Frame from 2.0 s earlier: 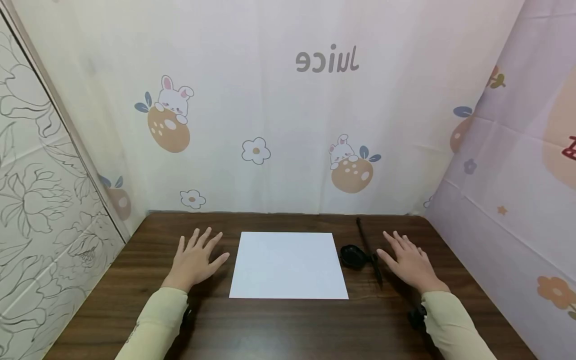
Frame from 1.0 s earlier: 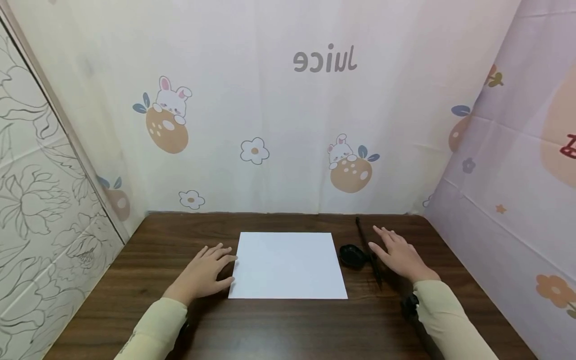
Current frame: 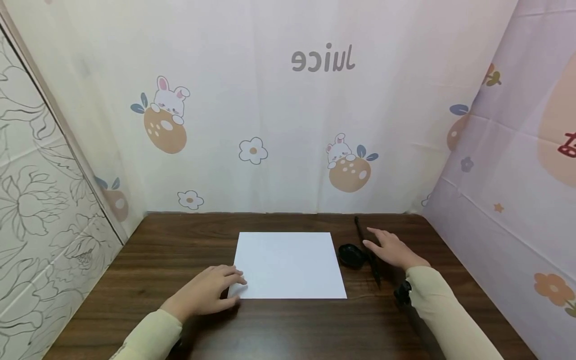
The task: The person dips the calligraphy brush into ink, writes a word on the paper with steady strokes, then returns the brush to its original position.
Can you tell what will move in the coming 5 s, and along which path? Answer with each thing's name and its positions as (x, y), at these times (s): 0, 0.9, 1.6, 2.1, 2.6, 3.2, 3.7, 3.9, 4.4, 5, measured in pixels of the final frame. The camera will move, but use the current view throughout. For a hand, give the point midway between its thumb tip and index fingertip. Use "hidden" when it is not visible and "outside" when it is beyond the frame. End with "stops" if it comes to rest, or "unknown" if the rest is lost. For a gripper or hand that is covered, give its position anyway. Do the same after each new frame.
black calligraphy brush: (366, 249) (366, 249) (366, 249) (367, 249) (368, 248) (371, 243) (369, 235) (370, 231) (372, 221) (371, 214)
left hand: (249, 293) (249, 304) stops
right hand: (375, 236) (375, 236) (374, 238) (373, 239) (373, 239) (378, 231) (377, 219) (378, 215) (381, 208) (380, 204)

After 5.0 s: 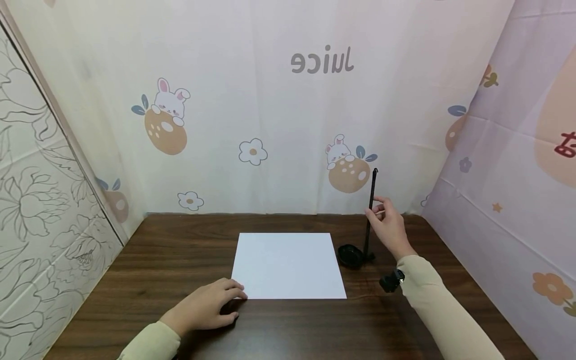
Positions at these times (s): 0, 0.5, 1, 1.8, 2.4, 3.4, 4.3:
black calligraphy brush: (370, 214) (370, 211) (369, 211) (366, 215) (374, 212) (379, 214) (383, 212)
right hand: (379, 204) (381, 205) (380, 205) (378, 208) (387, 204) (394, 206) (399, 204)

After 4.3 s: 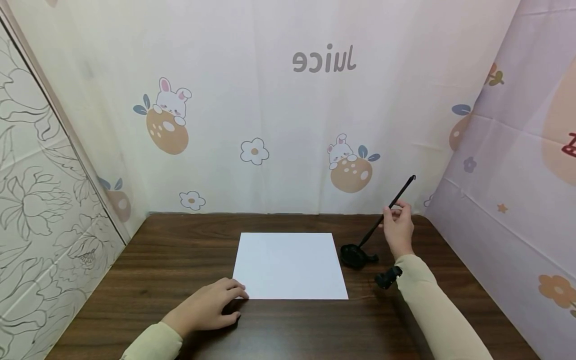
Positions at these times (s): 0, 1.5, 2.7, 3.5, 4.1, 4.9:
black calligraphy brush: (385, 212) (382, 201) (345, 195) (307, 198) (285, 202) (271, 205)
right hand: (402, 204) (395, 196) (354, 192) (316, 195) (292, 197) (278, 200)

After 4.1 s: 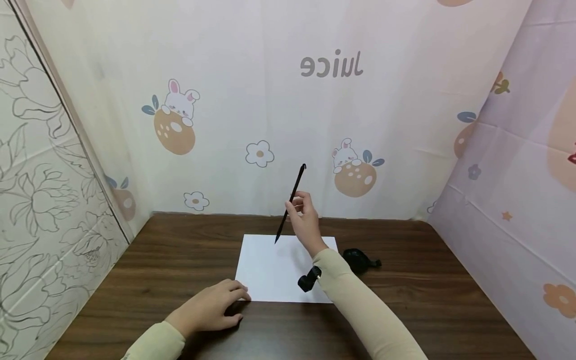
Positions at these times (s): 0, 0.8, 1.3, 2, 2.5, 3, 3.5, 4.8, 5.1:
black calligraphy brush: (290, 204) (276, 208) (266, 210) (262, 214) (261, 216) (261, 216) (260, 218) (257, 220) (257, 222)
right hand: (297, 199) (283, 202) (272, 206) (268, 211) (267, 214) (267, 214) (265, 215) (264, 218) (263, 220)

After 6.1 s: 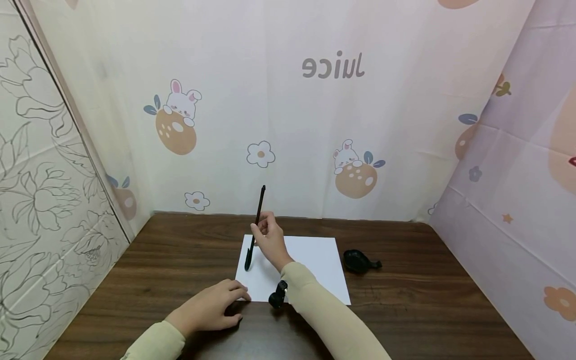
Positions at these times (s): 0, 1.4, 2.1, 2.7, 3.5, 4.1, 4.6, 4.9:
black calligraphy brush: (256, 226) (266, 216) (266, 218) (266, 218) (266, 219) (266, 222) stops
right hand: (262, 223) (273, 214) (272, 215) (272, 216) stops

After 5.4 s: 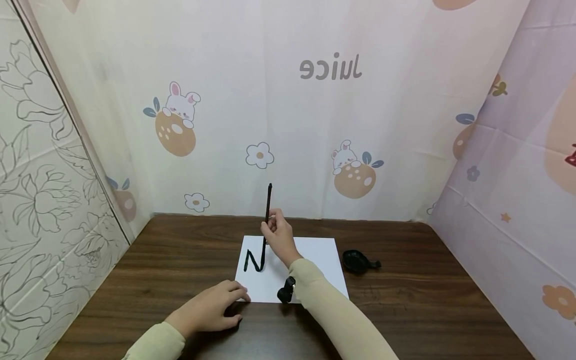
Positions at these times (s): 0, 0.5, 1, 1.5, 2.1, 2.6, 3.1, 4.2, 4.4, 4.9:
black calligraphy brush: (266, 226) (268, 224) (270, 224) (271, 223) (271, 222) (272, 220) (273, 219) (282, 215) stops
right hand: (272, 221) (274, 219) (276, 219) (277, 220) (278, 218) (278, 217) (280, 216) (289, 211) stops

